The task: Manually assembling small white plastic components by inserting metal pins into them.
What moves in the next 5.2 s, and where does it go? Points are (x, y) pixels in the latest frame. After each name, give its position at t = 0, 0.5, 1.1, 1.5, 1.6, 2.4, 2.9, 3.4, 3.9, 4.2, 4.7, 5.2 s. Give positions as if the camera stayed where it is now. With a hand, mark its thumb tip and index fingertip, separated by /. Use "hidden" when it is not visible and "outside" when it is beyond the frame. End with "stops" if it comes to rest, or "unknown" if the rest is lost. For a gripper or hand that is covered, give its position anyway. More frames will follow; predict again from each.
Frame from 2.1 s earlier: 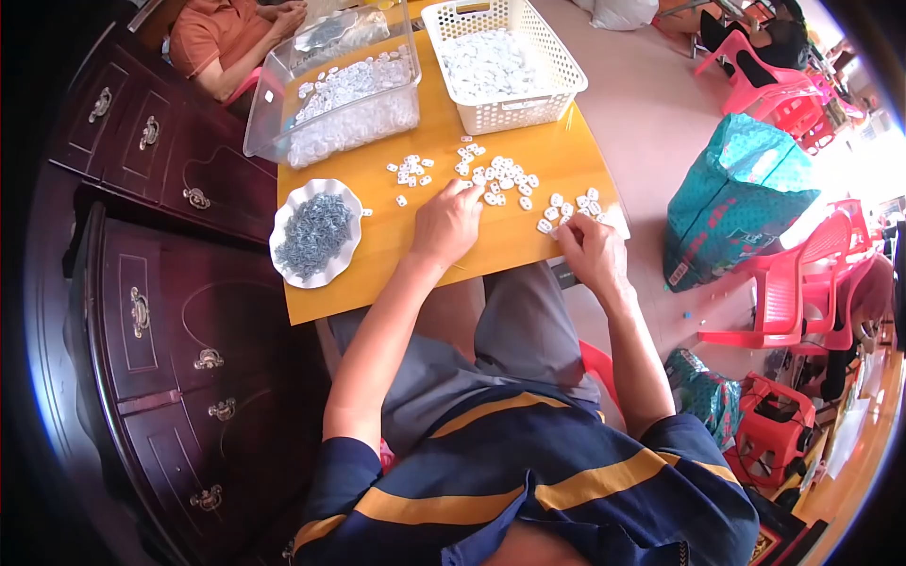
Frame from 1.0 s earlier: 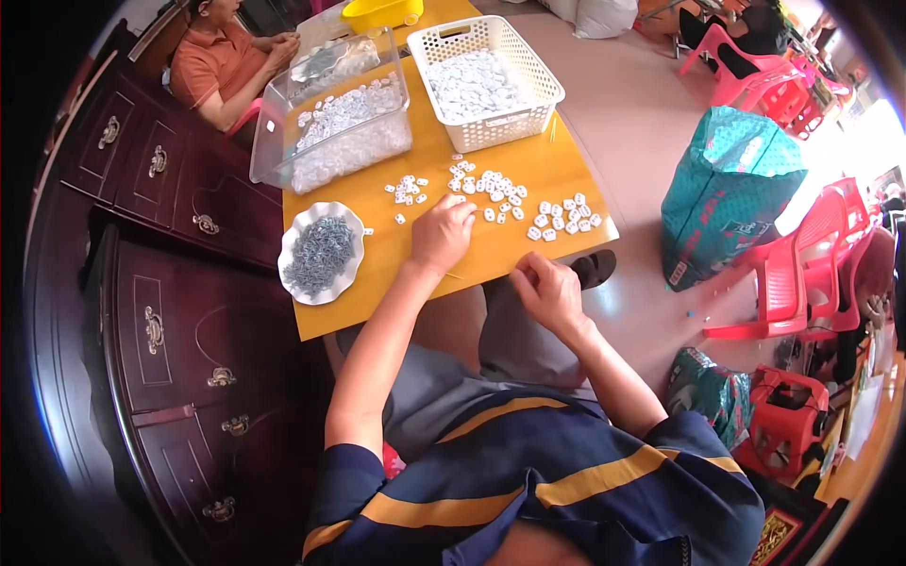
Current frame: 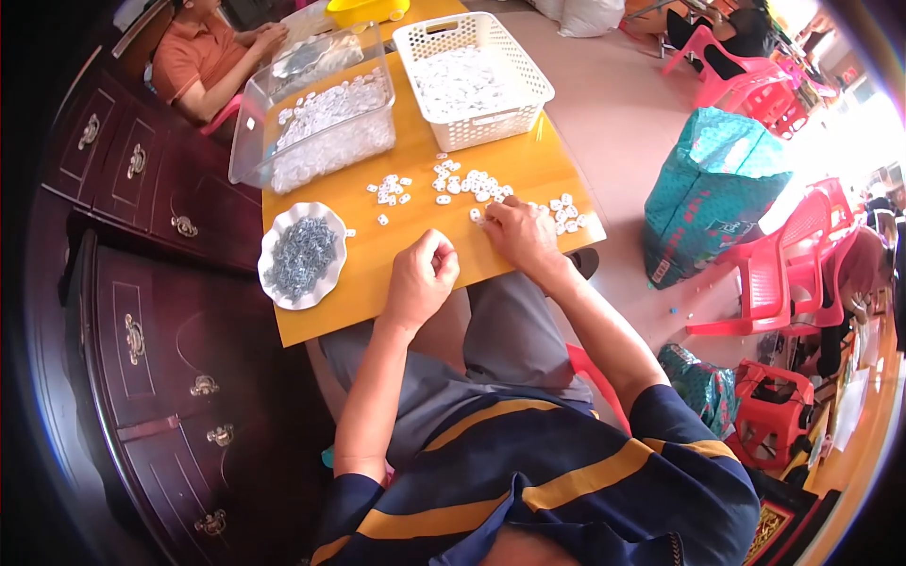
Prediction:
small white plastic piece: (476, 215) (476, 215) (476, 215) (451, 232) (448, 234) hidden hidden (481, 292) stops
left hand: (451, 257)/(444, 256) (449, 284)/(448, 277) (447, 284)/(444, 279) (443, 285)/(441, 278) (442, 286)/(439, 279) (435, 289)/(434, 282) (441, 290)/(438, 289) (467, 287)/(466, 284) (470, 289)/(469, 282) (470, 289)/(469, 282) (472, 289)/(472, 282) (472, 288)/(474, 276)
right hand: (487, 221)/(492, 218) (475, 232)/(484, 230) (472, 230)/(475, 226) (453, 236)/(459, 228) (451, 239)/(457, 229) (446, 240)/(452, 231) (471, 280)/(465, 277) (486, 288)/(481, 288) (486, 290)/(483, 283) (486, 289)/(484, 282) (485, 291)/(488, 285) (486, 291)/(493, 285)

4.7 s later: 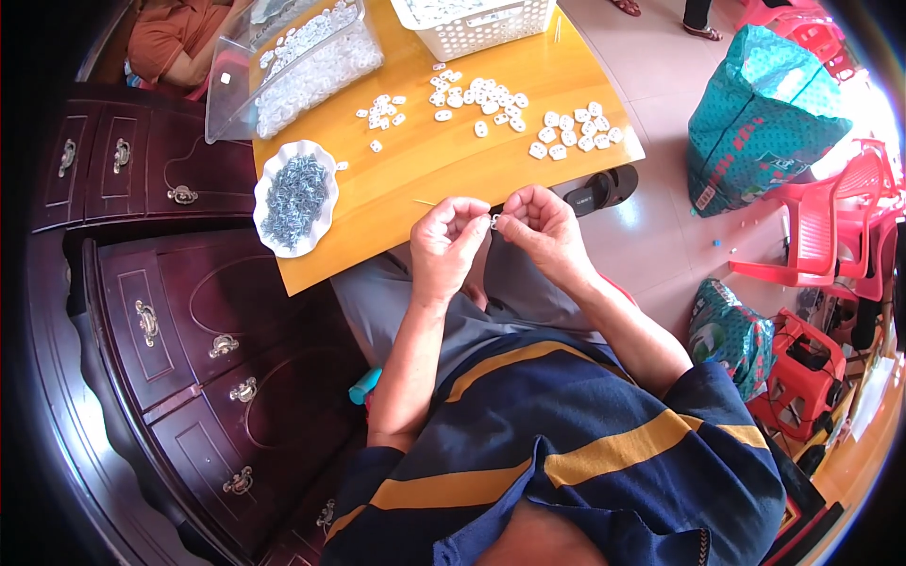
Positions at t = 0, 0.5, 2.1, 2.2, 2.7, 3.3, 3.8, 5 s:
small white plastic piece: (494, 222) (495, 220) (510, 201) (510, 203) (511, 205) (511, 204) (509, 205) (502, 205)
left hand: (485, 218)/(484, 209) (485, 217)/(487, 202) (481, 191)/(488, 178) (484, 194)/(491, 181) (488, 194)/(490, 179) (478, 193)/(479, 181) (484, 199)/(484, 183) (494, 211)/(499, 195)
right hand: (501, 219)/(504, 212) (502, 219)/(510, 212) (517, 198)/(524, 192) (516, 199)/(523, 193) (515, 202)/(523, 195) (516, 201)/(524, 195) (515, 203)/(522, 196) (511, 206)/(516, 198)

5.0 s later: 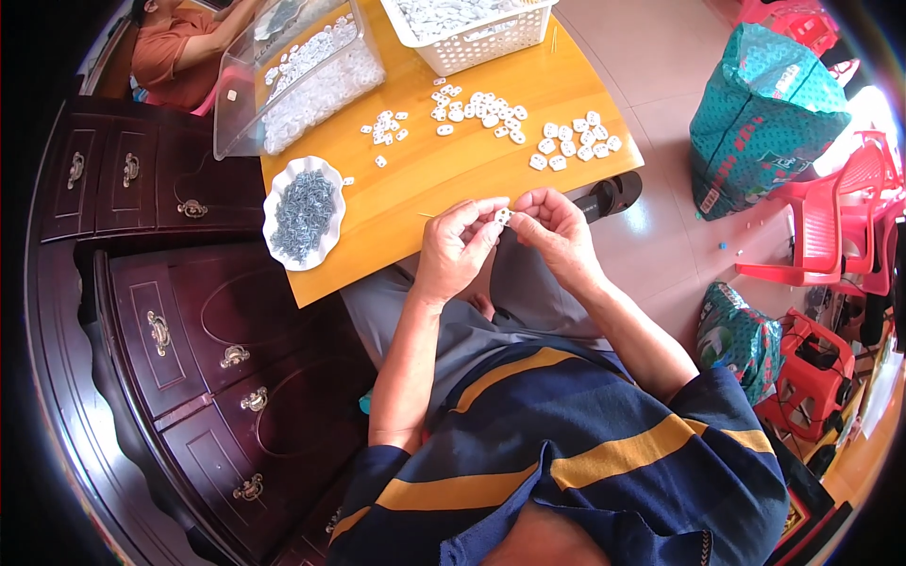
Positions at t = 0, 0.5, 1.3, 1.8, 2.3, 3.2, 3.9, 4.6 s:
small white plastic piece: (505, 216) (503, 222) (506, 223) (506, 224) (509, 223) (551, 223) (562, 215) hidden
handful of assembled white plastic pieces: (553, 147) (553, 147) (553, 147) (553, 147) (553, 147) (553, 147) (565, 139) (576, 209)
left hand: (497, 222)/(501, 207) (503, 233)/(509, 210) (516, 232)/(511, 208) (511, 229)/(511, 209) (512, 225)/(514, 209) (545, 206)/(550, 166) (563, 212)/(564, 158) (574, 199)/(572, 146)
right hand: (514, 217)/(518, 209) (510, 220)/(506, 222) (519, 209)/(505, 224) (517, 212)/(505, 225) (519, 212)/(507, 223) (570, 198)/(541, 202) (581, 185)/(555, 176) (581, 181)/(563, 172)

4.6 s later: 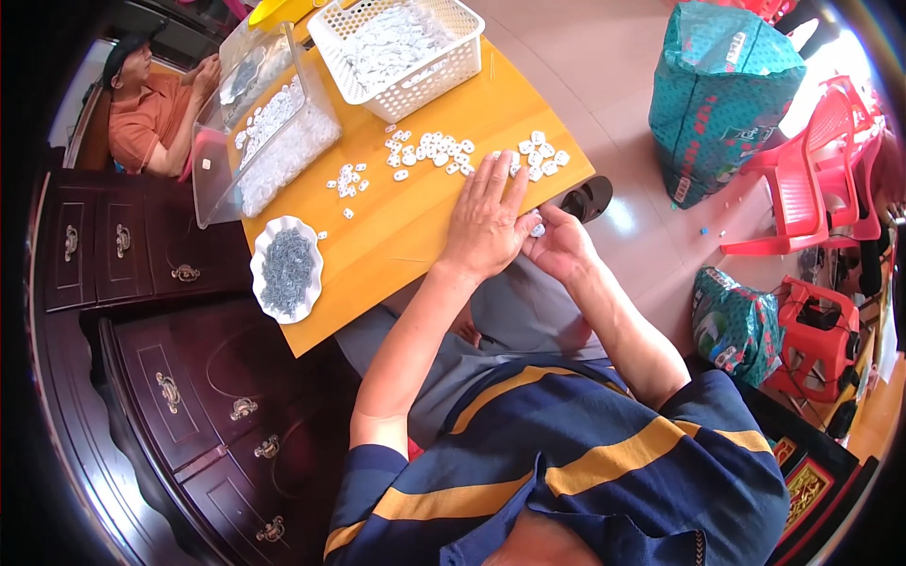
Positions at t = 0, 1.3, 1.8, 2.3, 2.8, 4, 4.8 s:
handful of assembled white plastic pieces: (537, 229) (533, 228) (513, 160) (484, 80) hidden hidden hidden
handful of assembled white plastic pieces: (544, 156) (544, 156) (544, 156) (544, 156) (544, 156) (579, 202) (571, 221)
left hand: (536, 218)/(525, 168) (515, 197)/(504, 158) (541, 272)/(547, 234) (507, 293)/(507, 268) (511, 260)/(511, 228) (578, 210)/(573, 158) (573, 194)/(557, 141)
right hand: (543, 199)/(525, 193) (540, 203)/(521, 198) (542, 211)/(529, 212) (513, 41)/(474, 52) (616, 155)/(581, 158) (586, 177)/(561, 177) (574, 188)/(557, 192)

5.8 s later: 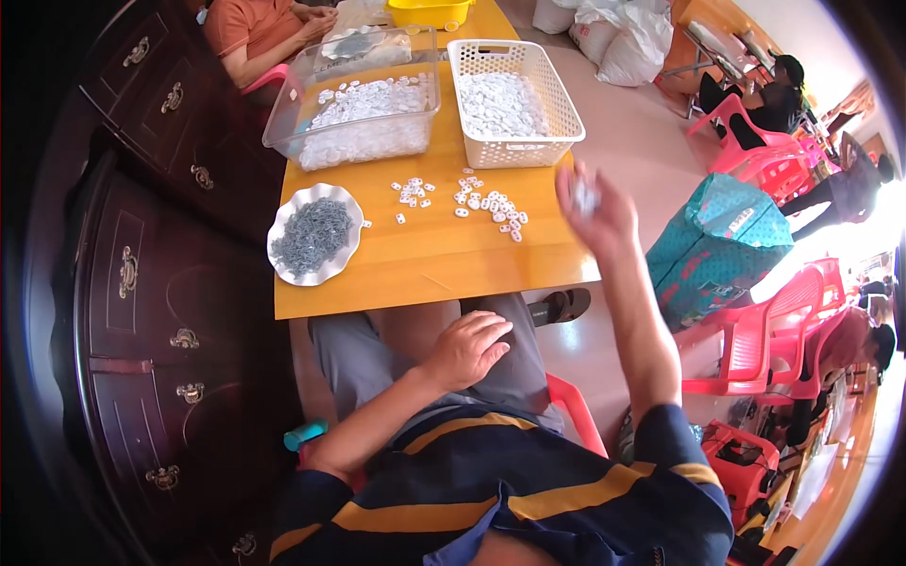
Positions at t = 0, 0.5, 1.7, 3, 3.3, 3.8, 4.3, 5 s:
pinch of metal pins: hidden hidden hidden hidden hidden (309, 235) (309, 225) (413, 197)
pile of loose white plastic pieces: (495, 207) (488, 202) (506, 217) (468, 225) (467, 227) (475, 230) stops
left hand: (507, 348)/(510, 326) (476, 354)/(477, 338) (450, 354)/(452, 342) (319, 253)/(312, 228) (315, 245)/(312, 230) (311, 239)/(311, 231) (306, 229)/(308, 224) (407, 201)/(408, 200)
right hand: (598, 169)/(577, 165) (498, 205)/(495, 192) (456, 225)/(455, 206) (470, 204)/(471, 196) (471, 210)/(472, 200) (470, 256)/(467, 249) (436, 352)/(431, 346) (438, 360)/(435, 354)

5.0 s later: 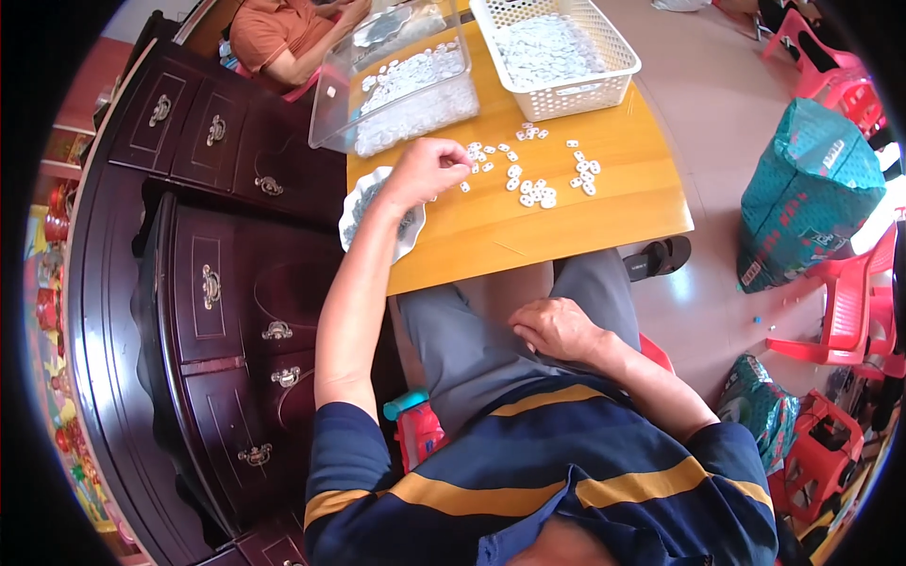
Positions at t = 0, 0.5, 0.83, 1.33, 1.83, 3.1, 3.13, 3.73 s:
pinch of metal pins: (469, 166) (545, 161) stops
left hand: (466, 169)/(468, 168) (542, 164)/(542, 162) (538, 164)/(541, 158) (537, 158)/(540, 156) (435, 178)/(438, 173) (354, 231)/(340, 212) (354, 231)/(341, 212) (383, 201)/(379, 184)
right hand: (520, 329)/(518, 323) (521, 325)/(526, 321) (518, 327)/(525, 324) (521, 320)/(528, 318) (579, 226)/(574, 221) (586, 179)/(587, 174) stops

